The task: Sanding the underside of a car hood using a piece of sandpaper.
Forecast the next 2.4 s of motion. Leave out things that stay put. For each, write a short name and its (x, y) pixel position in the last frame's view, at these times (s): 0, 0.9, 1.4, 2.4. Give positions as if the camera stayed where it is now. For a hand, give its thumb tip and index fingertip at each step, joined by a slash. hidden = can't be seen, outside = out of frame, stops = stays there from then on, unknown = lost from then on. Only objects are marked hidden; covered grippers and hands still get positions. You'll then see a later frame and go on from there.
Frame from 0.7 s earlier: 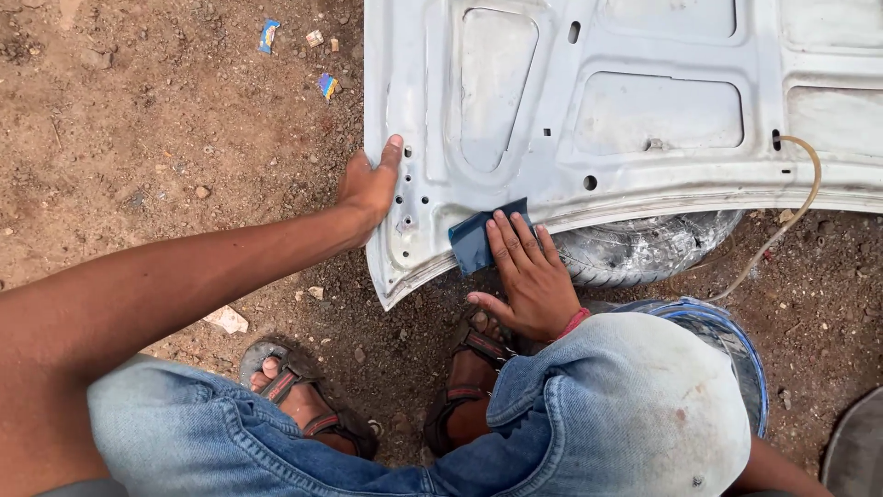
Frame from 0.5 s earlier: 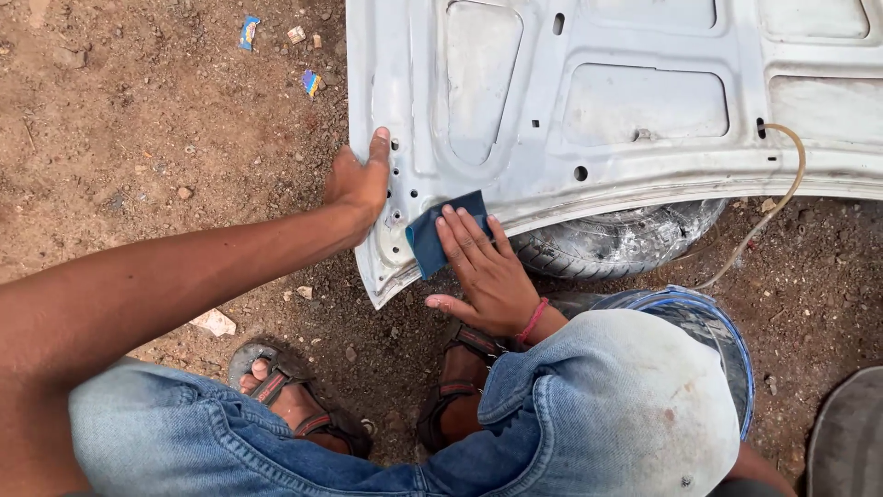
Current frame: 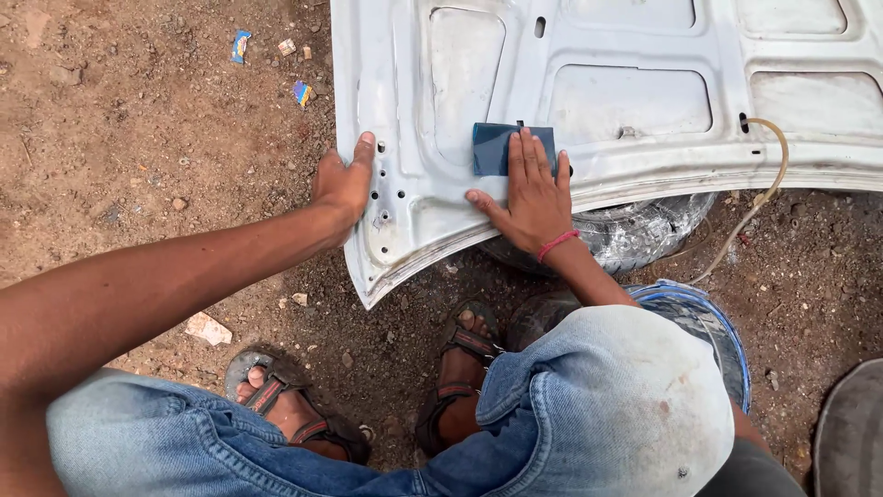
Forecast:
dark blue folded sandpaper: (512, 149) (502, 157) (509, 140) (486, 226)
left hand: (368, 133)/(360, 159) (366, 137)/(354, 160) (365, 138)/(354, 162) (381, 141)/(347, 118)
right hand: (474, 188)/(515, 137) (465, 230)/(504, 162) (467, 216)/(513, 149) (507, 255)/(507, 237)

